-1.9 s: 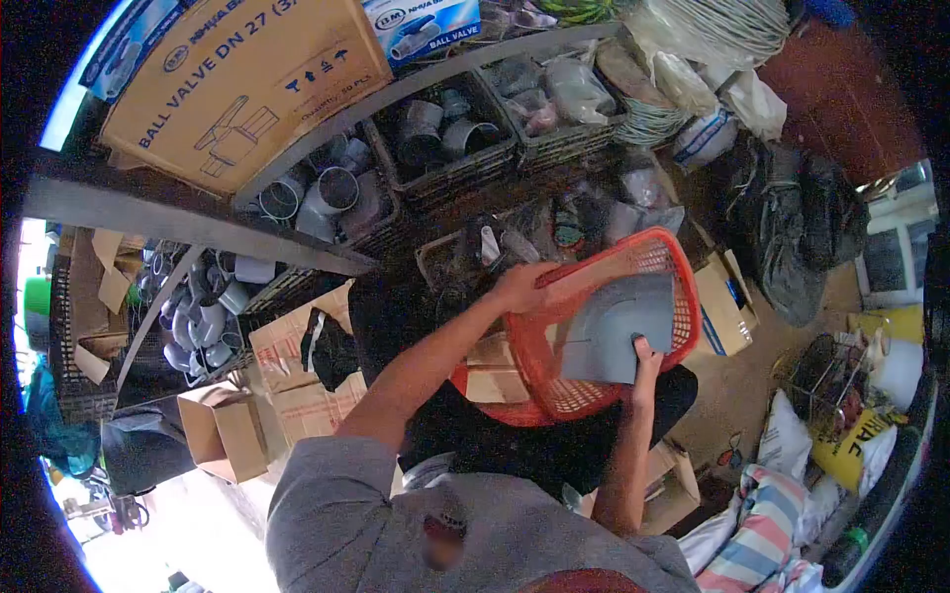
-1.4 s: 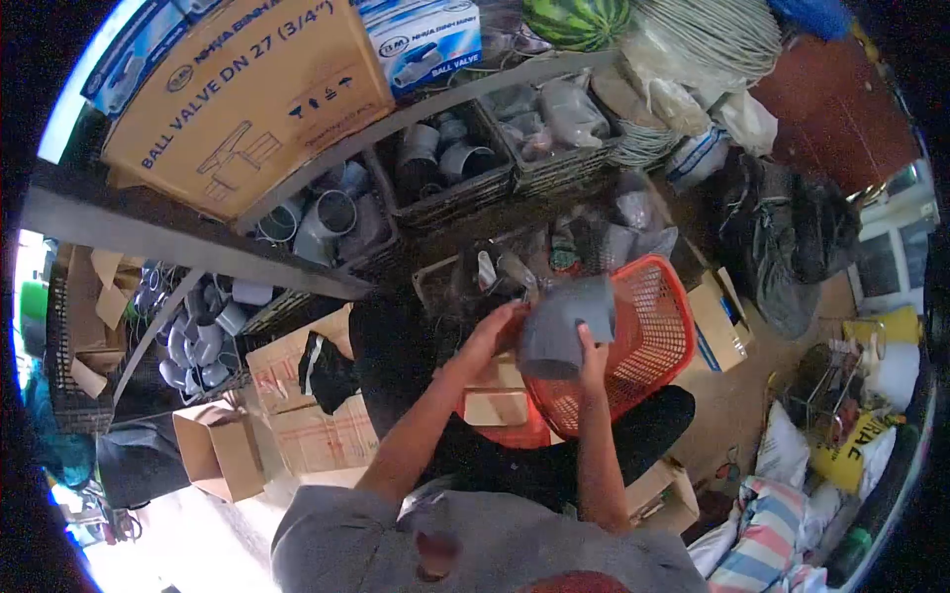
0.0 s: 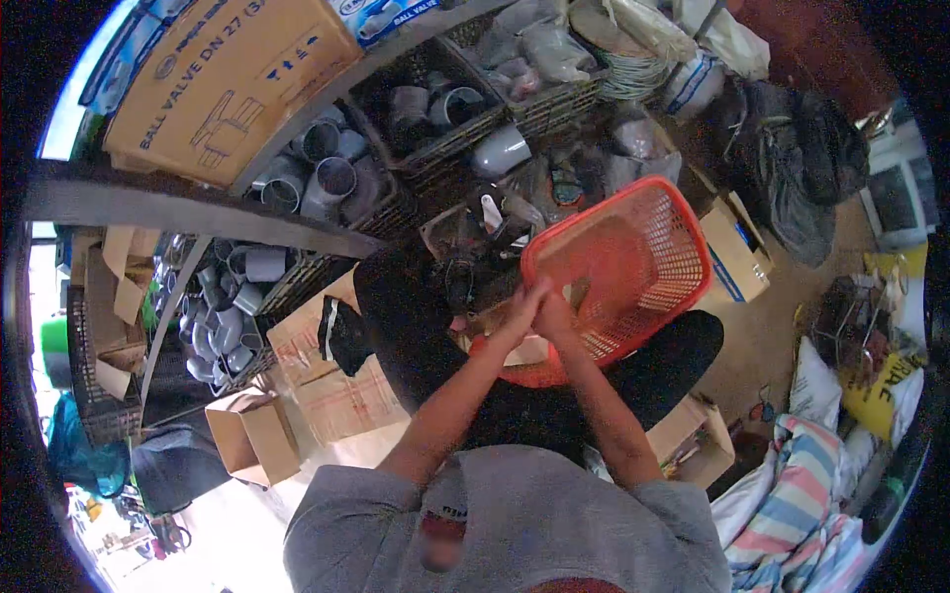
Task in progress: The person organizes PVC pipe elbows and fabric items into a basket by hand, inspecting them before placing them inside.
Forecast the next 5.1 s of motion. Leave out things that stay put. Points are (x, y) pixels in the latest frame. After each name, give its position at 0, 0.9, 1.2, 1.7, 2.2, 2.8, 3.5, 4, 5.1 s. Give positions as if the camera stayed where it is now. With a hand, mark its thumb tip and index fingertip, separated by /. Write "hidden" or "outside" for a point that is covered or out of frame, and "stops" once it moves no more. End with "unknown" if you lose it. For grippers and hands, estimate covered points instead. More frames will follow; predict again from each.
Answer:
red plastic basket: (616, 274) (522, 215) (504, 213) (488, 209) (491, 208) (491, 208) (491, 208) (491, 208) (542, 232)
black garment with white waistband: (344, 334) (344, 334) (344, 334) (344, 334) (344, 334) (344, 334) (347, 327) (330, 331) (557, 279)
left hand: (541, 279)/(541, 274) (426, 239)/(389, 226) (403, 240)/(395, 224) (403, 250)/(369, 233) (384, 268)/(369, 262) (334, 335)/(307, 341) (369, 337)/(363, 324) (300, 336)/(300, 323) (491, 271)/(487, 241)
right hand: (525, 307)/(533, 276) (686, 314)/(706, 295) (670, 315)/(709, 311) (661, 305)/(705, 297) (668, 311)/(711, 303) (656, 297)/(697, 290) (655, 297)/(695, 287) (592, 250)/(618, 235) (602, 313)/(589, 306)

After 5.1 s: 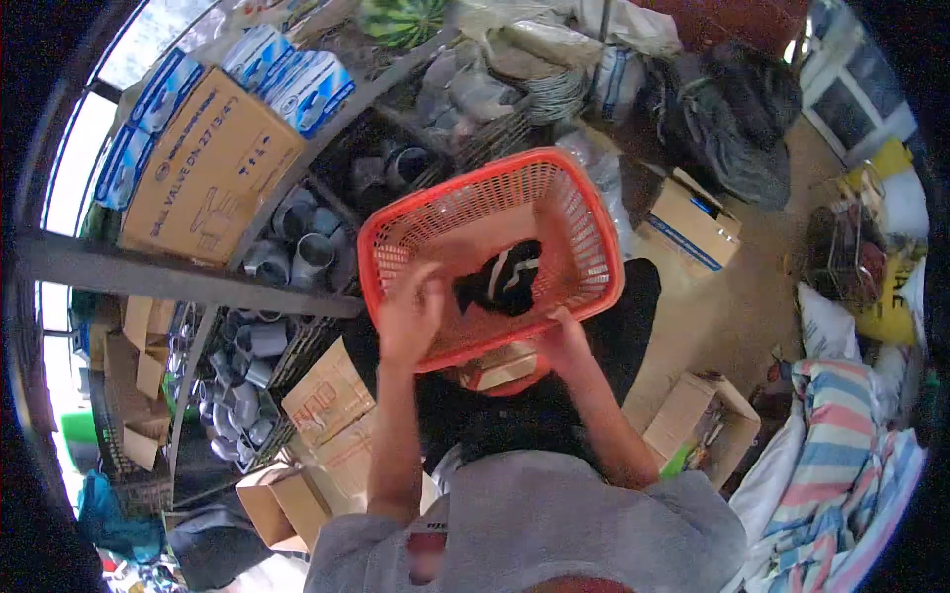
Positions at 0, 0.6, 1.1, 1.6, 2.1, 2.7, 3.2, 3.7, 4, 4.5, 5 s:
red plastic basket: (491, 255) (500, 248) (501, 251) (508, 344) (635, 538) outside (344, 520) (273, 540) (281, 556) (322, 446) (328, 446)
pink plastic stool: (506, 378) (506, 378) (506, 378) (506, 378) (506, 378) (506, 378) (506, 378) (523, 462) (528, 450) (490, 560) outside
left hand: (436, 289)/(428, 267) (425, 333)/(422, 310) (384, 301)/(386, 278) (320, 423)/(315, 370) outside outside (263, 563)/(259, 540) (253, 590)/(251, 578) outside (292, 511)/(296, 501) (273, 552)/(280, 544)
right hand: (553, 307)/(541, 305) (559, 282)/(549, 285) (659, 272)/(673, 274) (727, 454)/(734, 431) (798, 572)/(797, 569) unknown

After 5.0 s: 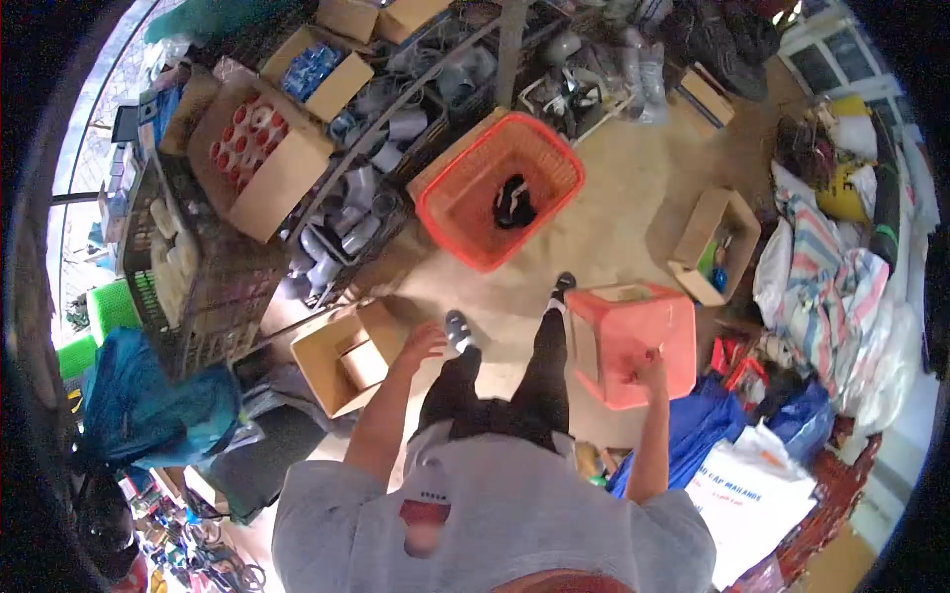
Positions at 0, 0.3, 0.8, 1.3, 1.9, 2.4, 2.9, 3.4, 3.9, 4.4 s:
red plastic basket: (500, 190) (500, 190) (500, 190) (500, 190) (500, 190) (500, 190) (500, 190) (506, 183) (556, 121) (648, 40)
pink plastic stool: (634, 344) (586, 367) (503, 354) (476, 353) (546, 301) (620, 256) (631, 223) (629, 202) stops
left hand: (434, 330)/(435, 324) (362, 380)/(369, 377) (386, 459)/(386, 450) (368, 435)/(371, 430) (356, 383)/(362, 380) (492, 360)/(493, 354) (472, 301)/(472, 302) (483, 245)/(482, 249) (517, 175)/(517, 173) (634, 78)/(632, 79)
right hand: (629, 356)/(639, 351) (583, 380)/(589, 377) (495, 369)/(497, 364) (461, 371)/(466, 366) (557, 316)/(548, 317) (620, 257)/(618, 260) (635, 235)/(636, 230) (661, 306)/(656, 305) (695, 307)/(685, 308) (758, 179)/(758, 183)

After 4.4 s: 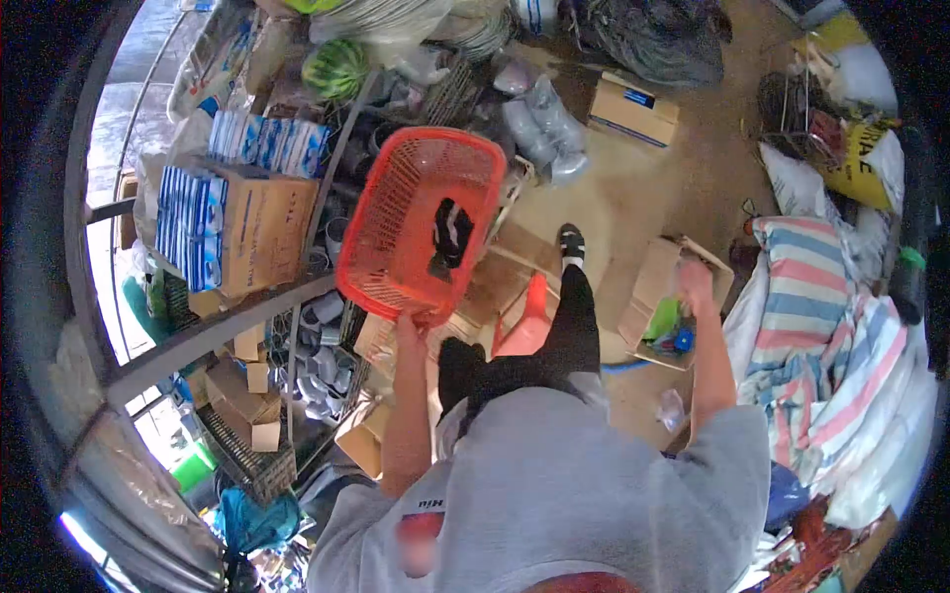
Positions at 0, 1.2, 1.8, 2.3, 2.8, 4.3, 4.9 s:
red plastic basket: (422, 225) (454, 219) (430, 206) (438, 210) stops
pink plastic stool: (524, 323) (524, 323) (524, 323) (524, 323) (524, 323) (496, 288) (503, 297)
left hand: (412, 307)/(413, 306) (398, 280)/(396, 277) (407, 266)/(409, 264) (438, 345)/(440, 336) (510, 419)/(513, 411) (403, 267)/(404, 265) (420, 292)/(420, 289)
right hand: (680, 274)/(683, 276) (598, 331)/(598, 331) (598, 272)/(600, 280) (607, 366)/(606, 363) (606, 380)/(605, 376) (504, 300)/(506, 298) (478, 252)/(476, 248)

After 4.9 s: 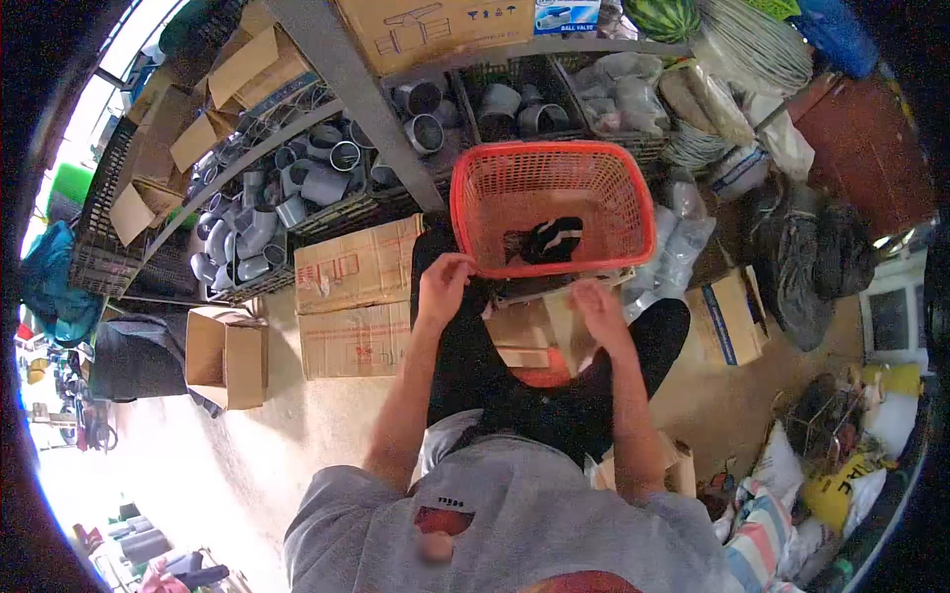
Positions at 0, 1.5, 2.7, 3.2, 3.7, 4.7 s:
black garment with white waistband: (551, 240) (592, 250) (607, 187) (606, 203) (603, 163) (572, 175)
left hand: (468, 265)/(471, 261) (588, 199)/(582, 184) (573, 161)/(562, 159) (571, 168)/(563, 148) (559, 107)/(536, 109) (537, 105)/(541, 94)
right hand: (573, 294)/(572, 288) (625, 230)/(626, 233) (697, 157)/(689, 152) (671, 186)/(677, 185) (695, 152)/(697, 155) (655, 133)/(666, 124)

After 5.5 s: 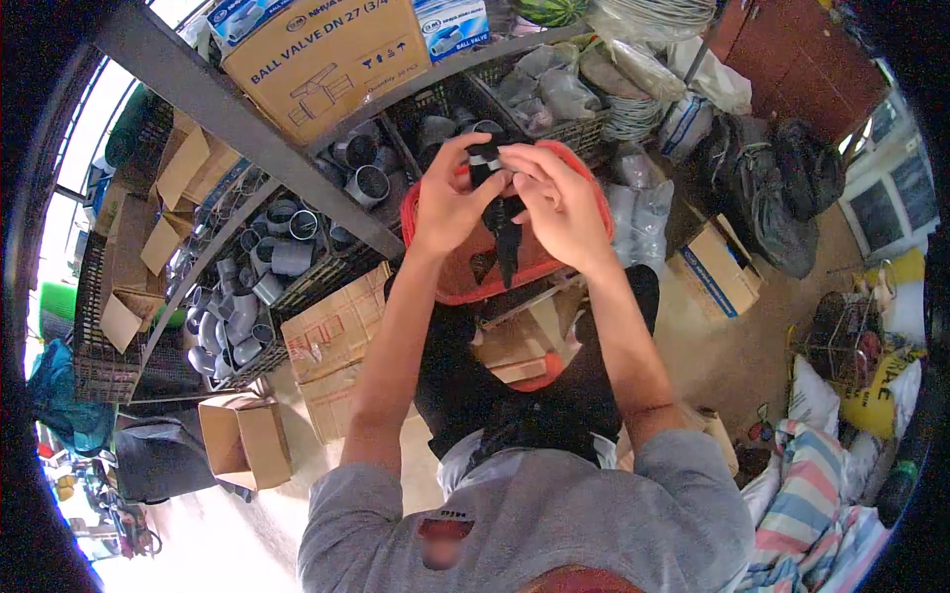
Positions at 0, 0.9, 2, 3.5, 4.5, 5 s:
black garment with white waistband: (497, 208) (537, 203) (517, 279) (562, 274) (556, 285) (594, 288)
left hand: (498, 173)/(490, 140) (494, 166)/(491, 146) (485, 245)/(482, 227) (555, 292)/(561, 247) (446, 219)/(439, 210) (390, 191)/(389, 184)
right hand: (526, 174)/(520, 155) (537, 144)/(550, 160) (569, 241)/(527, 247) (590, 239)/(542, 215) (582, 250)/(537, 235) (626, 262)/(584, 253)

